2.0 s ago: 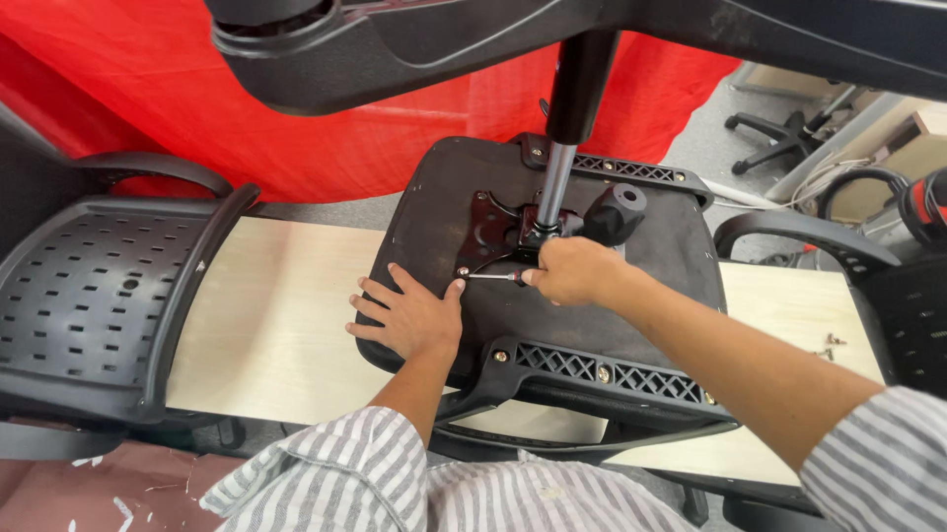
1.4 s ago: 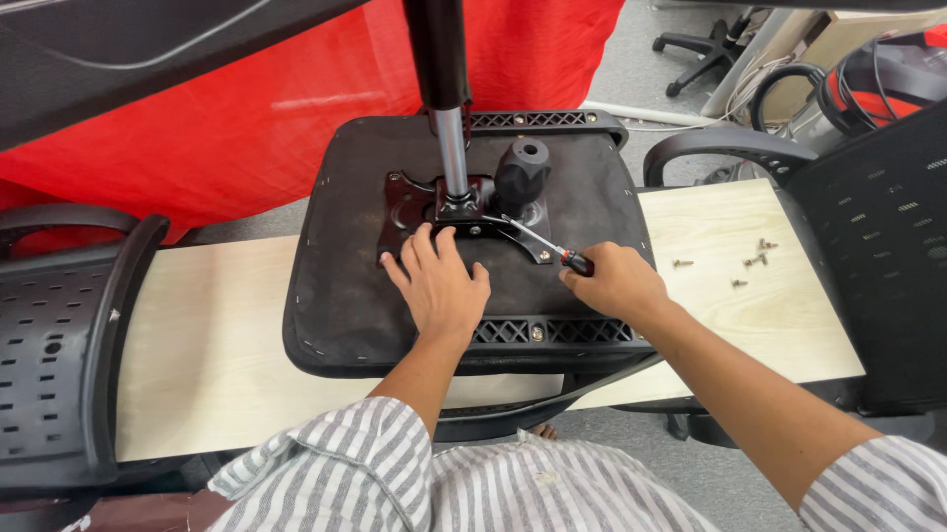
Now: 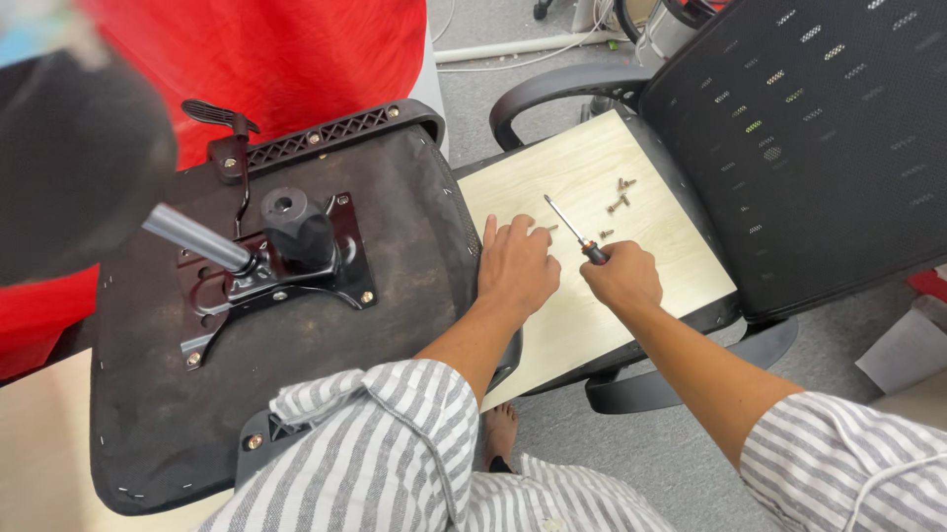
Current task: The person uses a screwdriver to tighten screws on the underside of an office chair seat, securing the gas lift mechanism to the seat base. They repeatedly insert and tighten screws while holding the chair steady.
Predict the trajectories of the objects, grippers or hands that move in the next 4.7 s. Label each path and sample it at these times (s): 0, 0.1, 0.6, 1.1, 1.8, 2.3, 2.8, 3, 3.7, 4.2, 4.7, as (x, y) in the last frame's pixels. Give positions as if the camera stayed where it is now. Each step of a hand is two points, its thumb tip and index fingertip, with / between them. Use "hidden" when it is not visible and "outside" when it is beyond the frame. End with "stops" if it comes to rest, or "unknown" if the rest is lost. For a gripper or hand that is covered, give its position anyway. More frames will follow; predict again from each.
screwdriver with black and red handle: (584, 244) (607, 239) (628, 212) (621, 210) (626, 186) (623, 187) (598, 191) (571, 166) (422, 153) (420, 184) (427, 191)
small metal screw: (621, 185) (621, 185) (621, 185) (621, 185) hidden hidden hidden hidden (403, 195) hidden hidden
left hand: (548, 259)/(544, 244) (555, 268)/(550, 266) (568, 275)/(564, 277) (561, 277)/(558, 279) (561, 270)/(561, 276) (561, 269)/(562, 274) (567, 264)/(570, 270) (566, 247)/(565, 250) (414, 259)/(396, 254) (360, 228)/(276, 232) (320, 203)/(217, 203)
right hand: (588, 269)/(594, 272) (593, 270)/(607, 273) (624, 234)/(628, 240) (612, 232)/(619, 234) (629, 205)/(634, 203) (627, 203)/(635, 208) (613, 203)/(617, 207) (574, 189)/(577, 186) (407, 188)/(410, 193) (404, 214)/(402, 219) (409, 219)/(412, 223)

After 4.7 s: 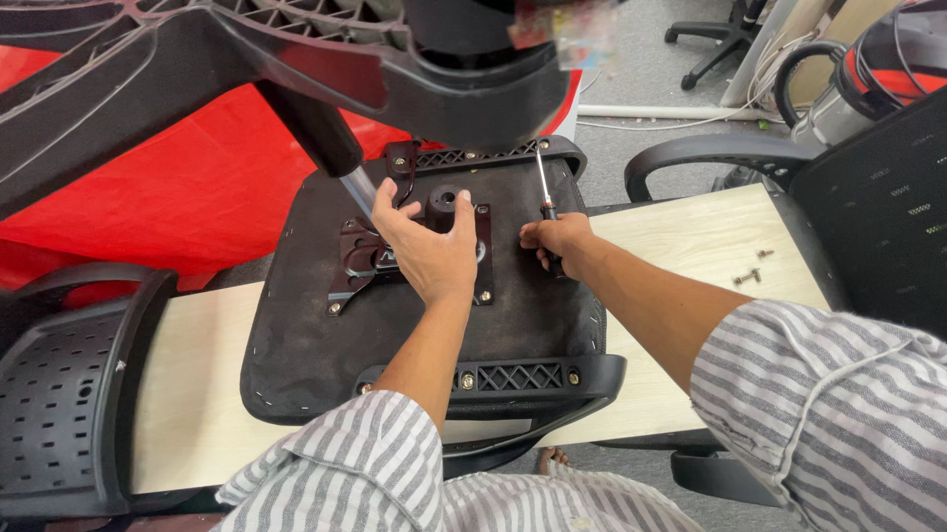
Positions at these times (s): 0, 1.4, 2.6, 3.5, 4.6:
screwdriver with black and red handle: (547, 208) (548, 241) (536, 207) (502, 172) (483, 174)
black five-star chair base with casters: (274, 52) (286, 65) (248, 102) stops
left hand: (467, 197)/(390, 183) (319, 67)/(199, 37) (348, 155)/(279, 162) (437, 176)/(442, 186) (523, 231)/(465, 210)
right hand: (526, 230)/(527, 235) (521, 266)/(522, 261) (511, 229)/(509, 233) (487, 202)/(488, 205) (479, 206)/(487, 208)

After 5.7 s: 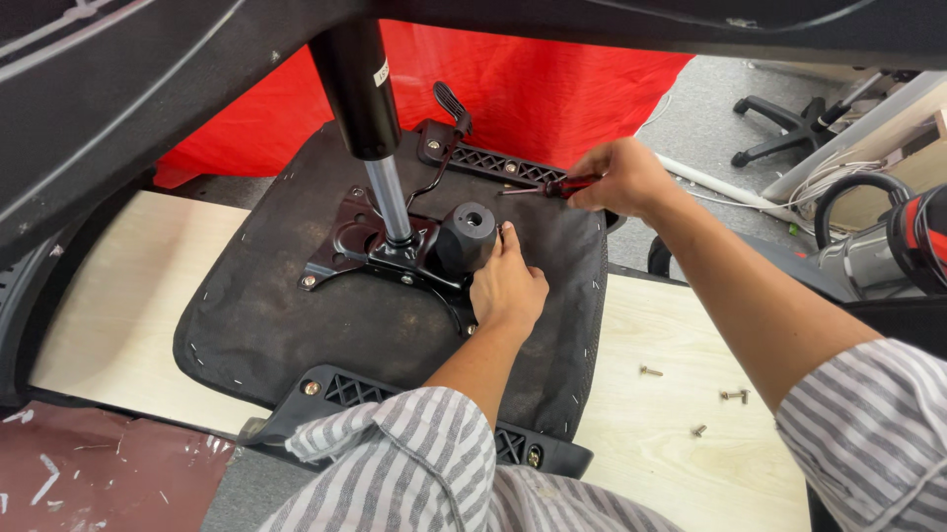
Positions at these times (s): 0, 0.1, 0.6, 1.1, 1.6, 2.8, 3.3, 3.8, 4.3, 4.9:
screwdriver with black and red handle: (550, 189) (557, 176) (558, 173) (557, 169) (547, 166) (539, 168) (524, 162) (525, 163) (531, 163) (510, 161)
left hand: (529, 269)/(501, 223) (529, 269)/(499, 223) (532, 268)/(501, 222) (538, 273)/(498, 224) (545, 275)/(494, 225) stops
right hand: (574, 202)/(577, 178) (571, 179)/(585, 154) (583, 149)/(597, 119) (577, 145)/(587, 119) (566, 143)/(574, 115) (551, 148)/(570, 107) (529, 155)/(537, 80) (519, 159)/(543, 85) (535, 168)/(563, 80) (518, 164)/(510, 79)

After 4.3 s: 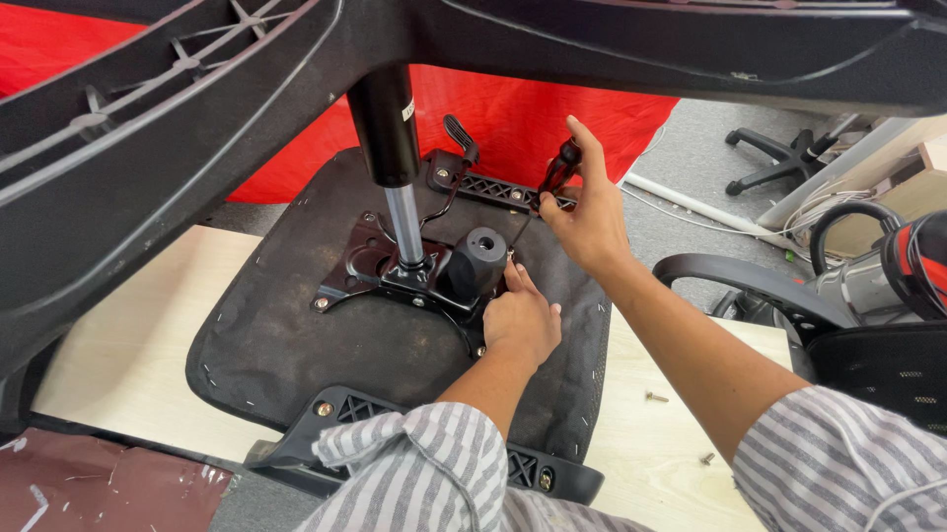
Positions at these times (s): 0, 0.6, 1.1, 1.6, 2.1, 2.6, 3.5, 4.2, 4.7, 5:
screwdriver with black and red handle: (543, 194) (524, 192) (518, 185) (517, 184) (523, 186) (524, 182) (519, 181) stops
right hand: (546, 199)/(574, 119) (531, 195)/(526, 117) (502, 197)/(519, 114) (511, 193)/(519, 114) (507, 192)/(531, 124) (516, 183)/(533, 111) (512, 181)/(520, 114) (515, 199)/(524, 114) (505, 197)/(518, 121) (521, 169)/(523, 110)

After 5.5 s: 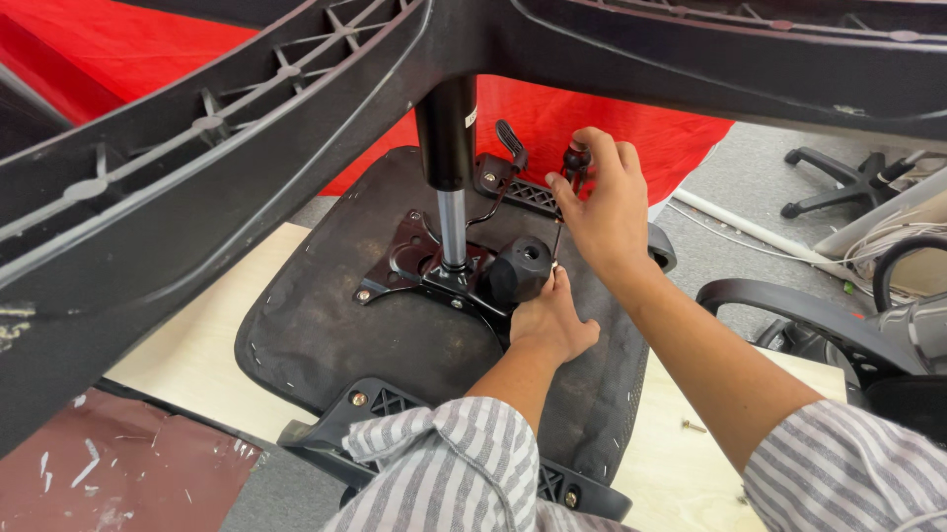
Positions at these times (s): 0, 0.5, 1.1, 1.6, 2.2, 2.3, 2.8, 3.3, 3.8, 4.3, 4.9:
right hand: (553, 182)/(578, 133) (557, 214)/(577, 127) (565, 221)/(584, 130) (557, 214)/(582, 129) (556, 219)/(576, 131) (555, 216)/(576, 132) (593, 164)/(588, 126) (573, 163)/(587, 128) (570, 160)/(567, 125) (573, 156)/(577, 127) (562, 160)/(583, 154)

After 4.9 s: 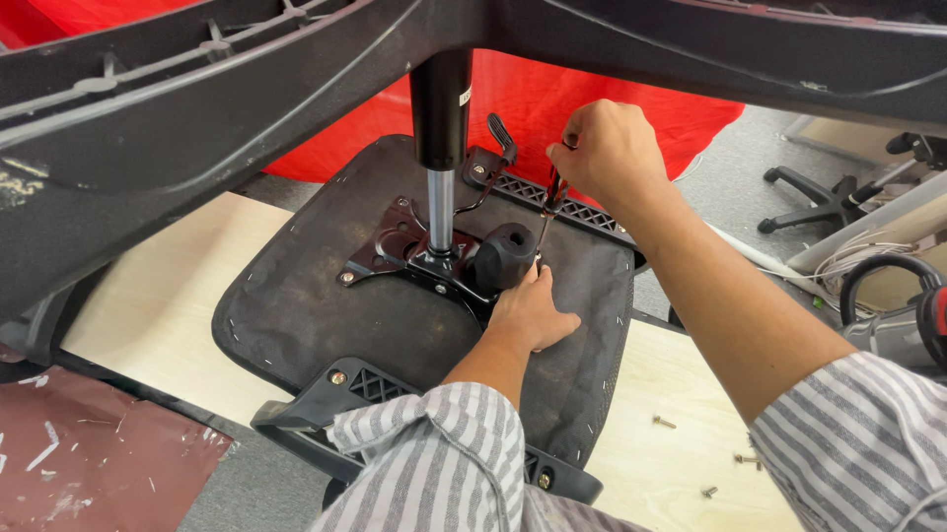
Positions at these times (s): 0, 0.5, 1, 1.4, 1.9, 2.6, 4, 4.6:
right hand: (554, 151)/(576, 147) (546, 143)/(564, 155) (549, 178)/(566, 139) (550, 206)/(574, 129) (544, 206)/(590, 131) (549, 210)/(611, 130) (552, 210)/(598, 130) (559, 214)/(588, 127)

